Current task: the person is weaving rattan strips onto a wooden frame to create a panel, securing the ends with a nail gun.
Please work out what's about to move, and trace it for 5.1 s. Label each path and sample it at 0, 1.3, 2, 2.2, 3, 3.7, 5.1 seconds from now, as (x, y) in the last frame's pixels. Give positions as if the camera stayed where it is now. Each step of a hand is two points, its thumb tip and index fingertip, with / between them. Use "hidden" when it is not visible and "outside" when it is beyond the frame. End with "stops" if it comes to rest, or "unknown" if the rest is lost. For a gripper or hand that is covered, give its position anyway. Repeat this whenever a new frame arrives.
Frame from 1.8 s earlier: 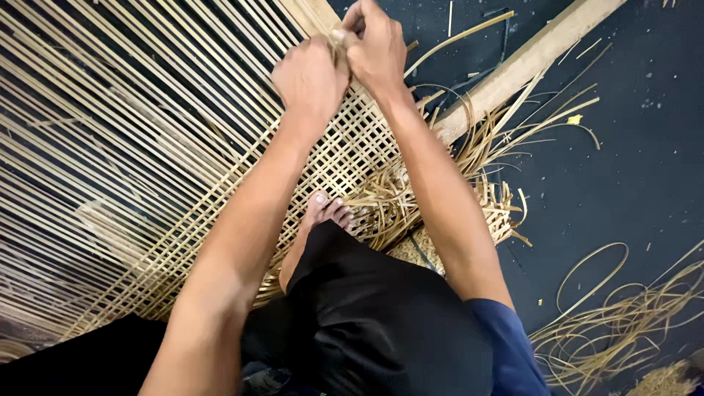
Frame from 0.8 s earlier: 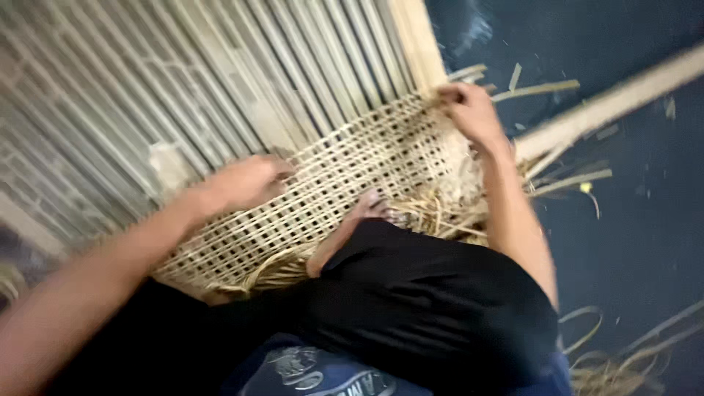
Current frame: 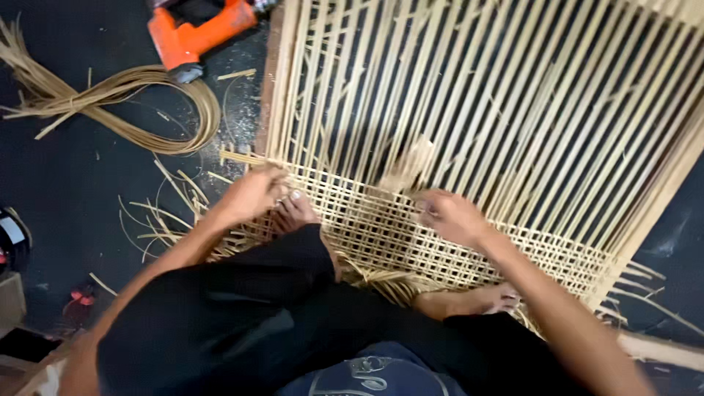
orange pneumatic nail gun: (198, 38) (198, 38) (253, 20) (386, 63) (604, 314) (559, 305) (559, 305)
small woven rattan scrap: hidden (321, 110) (575, 232) (667, 271) hidden hidden (689, 287)
left hand: (280, 192)/(288, 179) (266, 99)/(258, 93) (284, 21)/(260, 11) (432, 68)/(416, 57) (623, 340)/(627, 319) (650, 310)/(653, 315) (642, 268)/(649, 258)
right hand: (416, 215)/(409, 196) (308, 122)/(308, 135) (565, 252)/(557, 240) (643, 281)/(640, 276) (662, 355)/(658, 357) (689, 327)/outside (692, 290)/outside

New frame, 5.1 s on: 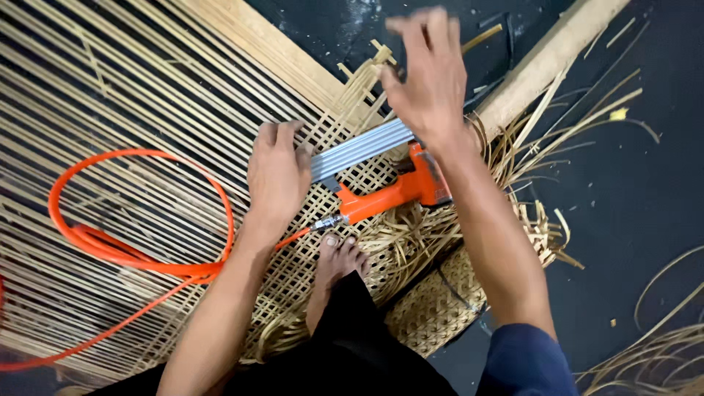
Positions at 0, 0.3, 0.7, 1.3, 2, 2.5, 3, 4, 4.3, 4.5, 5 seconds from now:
orange pneumatic nail gun: (396, 185) (396, 185) (396, 185) (396, 185) (396, 185) (396, 185) (396, 185) (396, 185) (398, 183) (411, 175) (469, 165)
left hand: (301, 148)/(298, 126) (235, 189)/(248, 172) (258, 201)/(272, 176) (326, 129)/(331, 96) (319, 142)/(335, 100) (324, 142)/(338, 102) (326, 140)/(341, 101) (329, 136)/(331, 96) (323, 136)/(324, 111) (326, 137)/(321, 117) (325, 143)/(328, 106)
right hand: (377, 70)/(385, 26) (334, 84)/(328, 74) (312, 79)/(325, 92) (320, 79)/(336, 84) (323, 75)/(338, 83) (322, 66)/(335, 78) (327, 65)/(342, 77) (376, 220)/(375, 219) (374, 209)/(373, 211) (387, 190)/(389, 200) (422, 193)/(432, 177)

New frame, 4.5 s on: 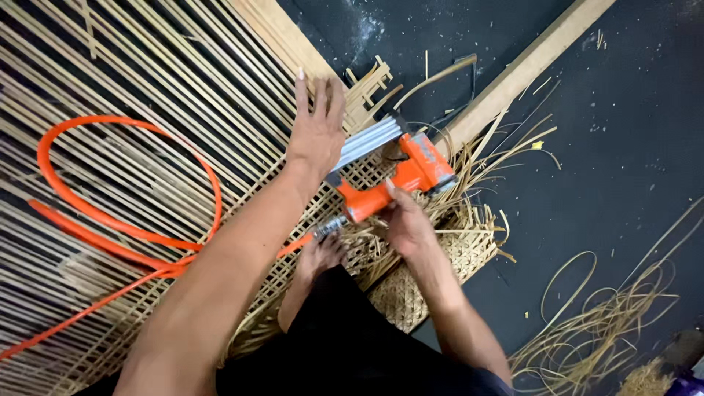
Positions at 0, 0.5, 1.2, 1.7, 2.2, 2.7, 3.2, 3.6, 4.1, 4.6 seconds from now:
orange pneumatic nail gun: (396, 176) (455, 165) (386, 123) (381, 129) (390, 130) (402, 140) (246, 214) (64, 298) outside outside
left hand: (332, 133)/(326, 115) (330, 138)/(334, 106) (327, 143)/(331, 120) (321, 147)/(328, 130) (321, 149)/(340, 105) (246, 154)/(238, 191) (257, 261)/(261, 266) (81, 358)/outside outside outside
right hand: (389, 182)/(386, 192) (443, 175)/(443, 166) (382, 126)/(381, 154) (373, 131)/(371, 145) (377, 129)/(386, 126) (394, 148)/(393, 150) (259, 215)/(252, 202) (386, 100)/(389, 78) (337, 103)/(344, 73) outside

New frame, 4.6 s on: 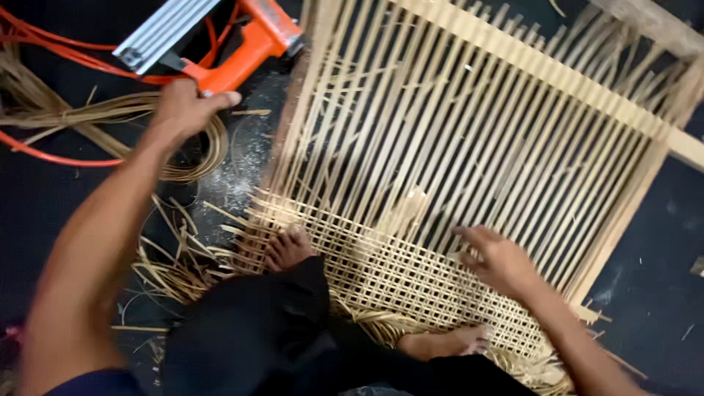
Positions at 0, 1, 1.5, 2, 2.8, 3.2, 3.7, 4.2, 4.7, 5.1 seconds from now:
thin rattan strip: hidden hidden (252, 191) (280, 203) (267, 162) (271, 147) (273, 149) (279, 148) stops
left hand: (236, 98)/(214, 107) (205, 161)/(201, 156) (206, 196)/(208, 194) (199, 298)/(194, 287) (259, 168)/(263, 168) (263, 152)/(257, 157) (268, 152)/(258, 156) (264, 144)/(261, 147) (272, 149)/(260, 147) (262, 153)/(260, 154)
right hand: (454, 256)/(451, 231) (257, 194)/(244, 163) (296, 191)/(301, 190) (347, 187)/(340, 184) (283, 167)/(279, 154) (281, 169)/(283, 161) (277, 176)/(279, 166) (279, 169)/(289, 153) (283, 160)/(288, 155) (294, 147)/(297, 144)

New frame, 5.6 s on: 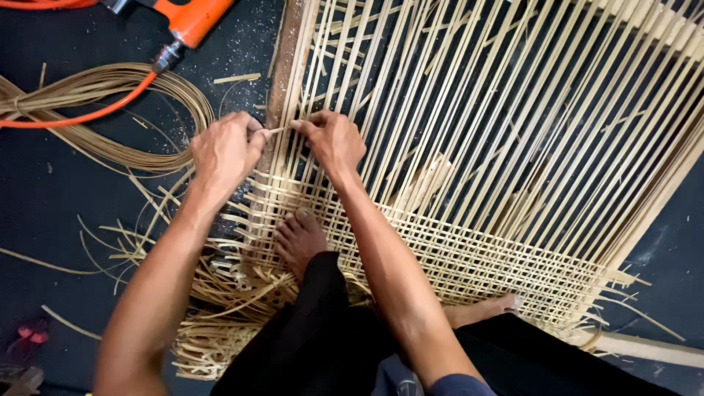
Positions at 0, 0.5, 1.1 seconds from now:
thin rattan strip: (279, 130) (299, 133) (305, 135)
left hand: (260, 135)/(257, 137) (269, 142)/(268, 139) (272, 137)/(271, 135)
right hand: (296, 127)/(304, 127) (327, 141)/(325, 139) (336, 145)/(335, 144)

